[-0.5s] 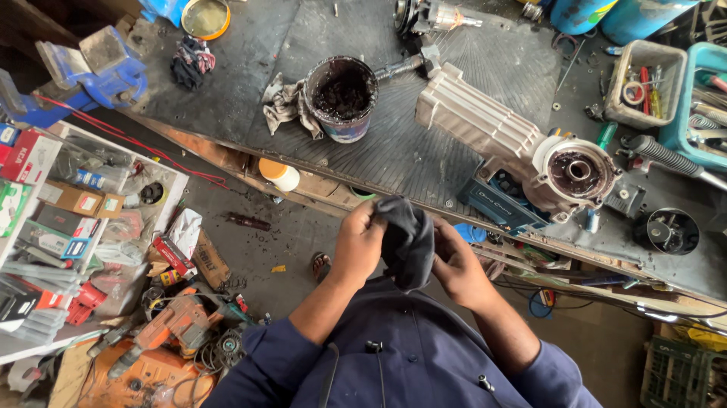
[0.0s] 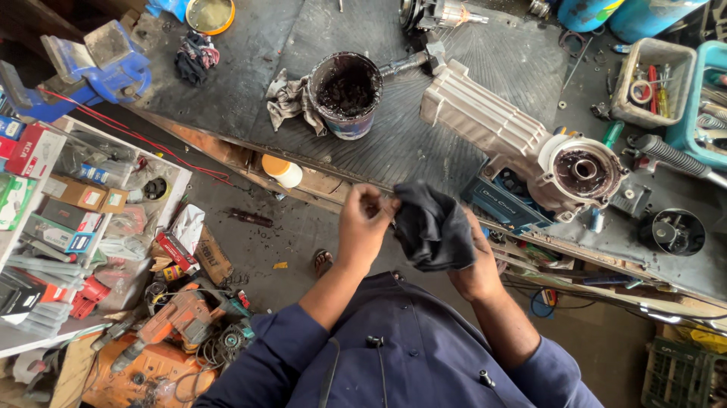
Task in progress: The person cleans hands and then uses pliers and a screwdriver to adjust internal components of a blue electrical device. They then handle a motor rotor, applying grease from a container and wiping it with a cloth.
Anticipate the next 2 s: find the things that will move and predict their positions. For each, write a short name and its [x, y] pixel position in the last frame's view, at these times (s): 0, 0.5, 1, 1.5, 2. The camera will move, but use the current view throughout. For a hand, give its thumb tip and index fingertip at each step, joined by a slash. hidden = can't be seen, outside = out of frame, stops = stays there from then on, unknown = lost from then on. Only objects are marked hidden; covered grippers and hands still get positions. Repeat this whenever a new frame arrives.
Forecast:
dark grey cloth: [432, 229] [414, 233] [418, 227] [397, 228] [396, 212]
left hand: [396, 200]/[392, 193] [399, 201]/[392, 197] [426, 249]/[405, 196] [375, 197]/[392, 209] [393, 222]/[379, 188]
right hand: [452, 229]/[441, 204] [422, 250]/[425, 215] [429, 233]/[432, 202] [417, 228]/[412, 223] [403, 225]/[408, 196]

